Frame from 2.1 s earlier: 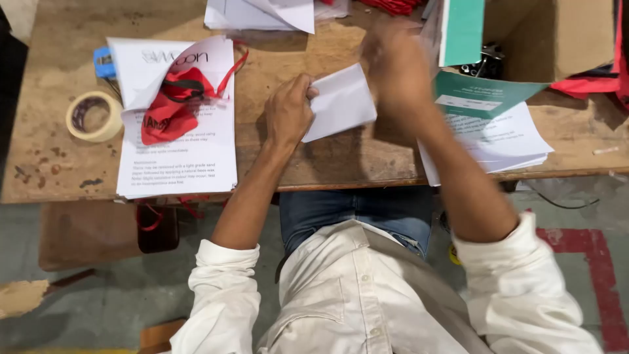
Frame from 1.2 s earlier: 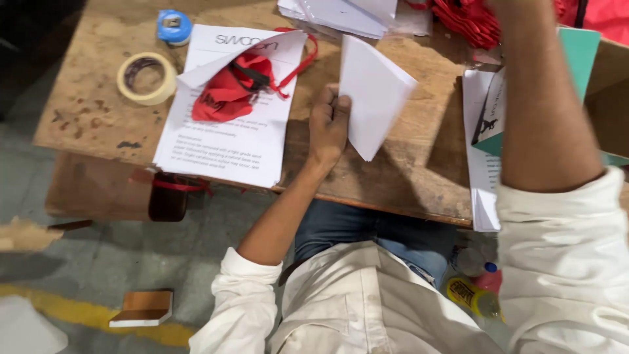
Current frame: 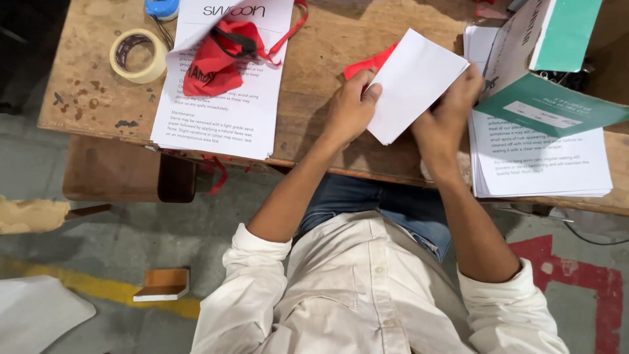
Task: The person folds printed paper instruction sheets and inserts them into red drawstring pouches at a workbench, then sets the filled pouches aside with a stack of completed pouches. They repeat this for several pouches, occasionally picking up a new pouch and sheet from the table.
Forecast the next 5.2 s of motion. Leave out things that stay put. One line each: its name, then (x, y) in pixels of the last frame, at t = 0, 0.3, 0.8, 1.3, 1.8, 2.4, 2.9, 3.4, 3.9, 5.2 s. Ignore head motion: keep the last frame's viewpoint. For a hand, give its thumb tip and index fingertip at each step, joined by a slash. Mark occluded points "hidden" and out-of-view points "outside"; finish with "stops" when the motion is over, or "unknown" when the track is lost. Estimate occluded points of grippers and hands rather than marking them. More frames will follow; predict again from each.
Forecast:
folded white paper sheet: (413, 85) (407, 97) (490, 80) (492, 135) (462, 151) (417, 126) stops
flat red HARDWARE pouch: (371, 65) (379, 67) (386, 90) (387, 96) (365, 80) (389, 87) (383, 85) (386, 90) (389, 93) (398, 107)
left hand: (378, 86)/(377, 81) (378, 90)/(377, 73) (403, 131)/(384, 76) (383, 106)/(375, 61) (352, 66)/(375, 42) (378, 95)/(377, 89) (406, 114)/(401, 97) (400, 110)/(403, 85) (398, 119)/(412, 89) (387, 130)/(403, 115)
right hand: (411, 85)/(447, 56) (448, 95)/(480, 51) (493, 114)/(486, 92) (520, 180)/(512, 169) (480, 157)/(464, 148) (419, 125)/(415, 122) (413, 107)/(410, 106) (412, 109)/(411, 102) (414, 115)/(414, 109) unknown

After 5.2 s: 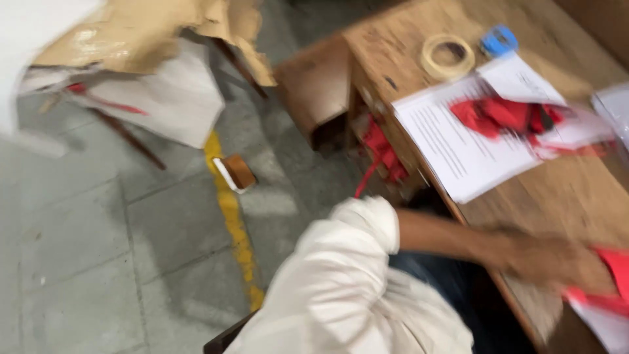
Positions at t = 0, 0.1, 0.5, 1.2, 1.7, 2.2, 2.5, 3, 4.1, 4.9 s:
folded white paper sheet: (604, 325) (604, 325) (604, 325) (596, 321) (594, 310) (587, 299) (572, 303) (575, 303) (606, 316) outside
flat red HARDWARE pouch: (609, 280) outside outside outside outside outside outside outside outside outside
left hand: (569, 283)/(608, 291) (571, 274)/(606, 280) (609, 288)/(610, 262) (622, 264)/(614, 259) (628, 273)/(622, 270) outside outside (613, 278)/outside (594, 280)/(611, 272) (588, 287)/(616, 271)

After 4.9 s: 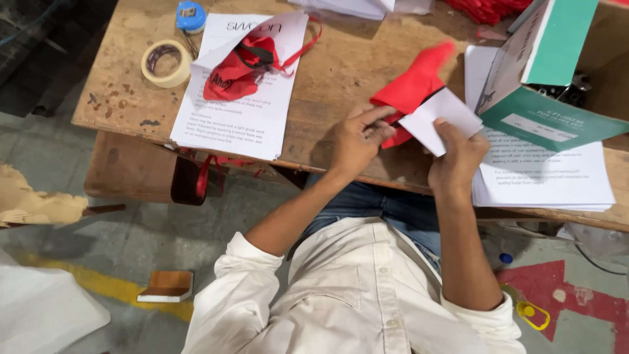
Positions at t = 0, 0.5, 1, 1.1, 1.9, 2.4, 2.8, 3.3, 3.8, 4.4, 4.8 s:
folded white paper sheet: (439, 120) (430, 124) (424, 133) (428, 129) (411, 112) hidden hidden hidden hidden hidden hidden
flat red HARDWARE pouch: (415, 87) (382, 85) (389, 75) (405, 67) (362, 82) (375, 86) (377, 87) (393, 86) outside outside outside
left hand: (392, 130)/(391, 107) (403, 135)/(400, 108) (416, 116)/(428, 97) (406, 120)/(419, 100) (401, 117)/(410, 101) (401, 118)/(401, 91) (399, 135)/(399, 96) (400, 152)/(401, 99) (583, 204)/outside outside outside
right hand: (436, 122)/(440, 113) (433, 121)/(435, 113) (426, 129)/(423, 121) (431, 124)/(428, 116) (405, 119)/(406, 119) (406, 126)/(410, 122) (414, 113)/(432, 105) (418, 96)/(422, 90) outside outside outside

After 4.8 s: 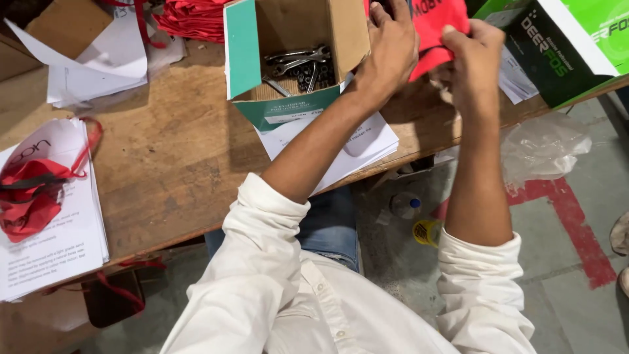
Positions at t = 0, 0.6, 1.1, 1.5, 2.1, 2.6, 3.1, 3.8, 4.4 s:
flat red HARDWARE pouch: (435, 28) outside hidden hidden hidden hidden hidden hidden hidden
left hand: (409, 37)/outside (409, 83)/(401, 55) (196, 210)/(196, 188) (105, 169)/(104, 154) (100, 173)/(86, 164) (79, 194)/(56, 193) (77, 196)/(61, 197) (78, 200)/(64, 197) (89, 201)/(75, 198)
right hand: (448, 28)/(443, 35) (428, 55)/(441, 36) (154, 70)/(161, 73) (81, 85)/(86, 79) (66, 117)/(53, 111) (70, 153)/(66, 151) (77, 165)/(70, 163) (70, 173)/(71, 172) (75, 182)/(76, 183)

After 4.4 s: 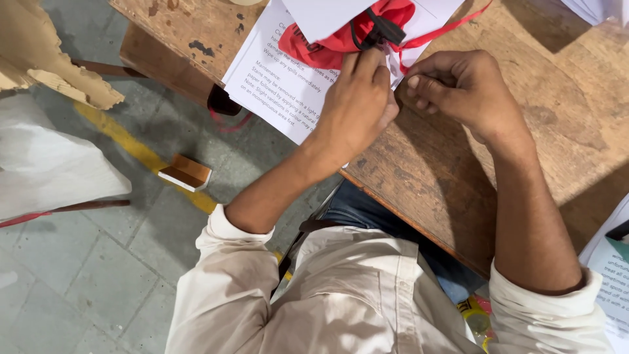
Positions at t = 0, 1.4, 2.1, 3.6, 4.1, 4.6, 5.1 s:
crumpled red pouch with ribbon: (344, 32) (344, 32) (344, 32) (345, 27) (342, 3) outside (341, 6)
printed sheet with Swoon heading: hidden (317, 105) (317, 105) (329, 83) (351, 75) (396, 62) (476, 161)
left hand: (387, 99)/(379, 77) (395, 101)/(381, 86) (395, 107)/(382, 91) (360, 64)/(352, 62) (318, 8)/(306, 5) (311, 3)/(302, 2) (328, 21)/outside
right hand: (417, 84)/(411, 78) (406, 78)/(400, 69) (405, 78)/(400, 68) (384, 43)/(380, 42) (396, 56)/(390, 50) (452, 61)/(447, 49) (545, 148)/(555, 141)

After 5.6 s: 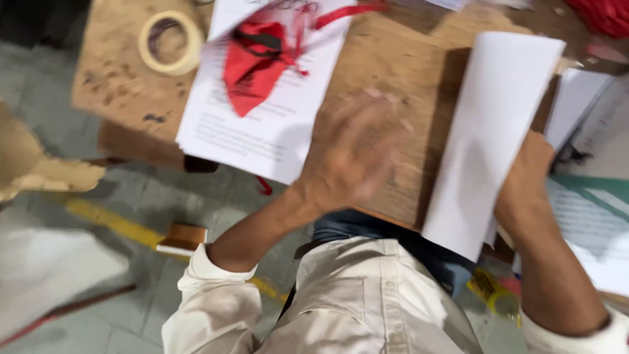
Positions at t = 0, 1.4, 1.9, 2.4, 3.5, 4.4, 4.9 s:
printed sheet with Swoon heading: (488, 143) (444, 148) (451, 149) (442, 173) (472, 200) stops
printed text-only sheet: hidden outside outside outside (602, 260) outside outside
green and white cardboard box: (595, 162) (595, 162) (595, 162) (595, 162) outside (606, 174) outside
left hand: (393, 154)/(405, 125) (400, 141)/(427, 93) unknown
right hand: (476, 158)/(482, 133) (400, 132)/(420, 87) (383, 166)/(393, 113) (480, 141)/(470, 128) (528, 299)/(573, 256) outside outside

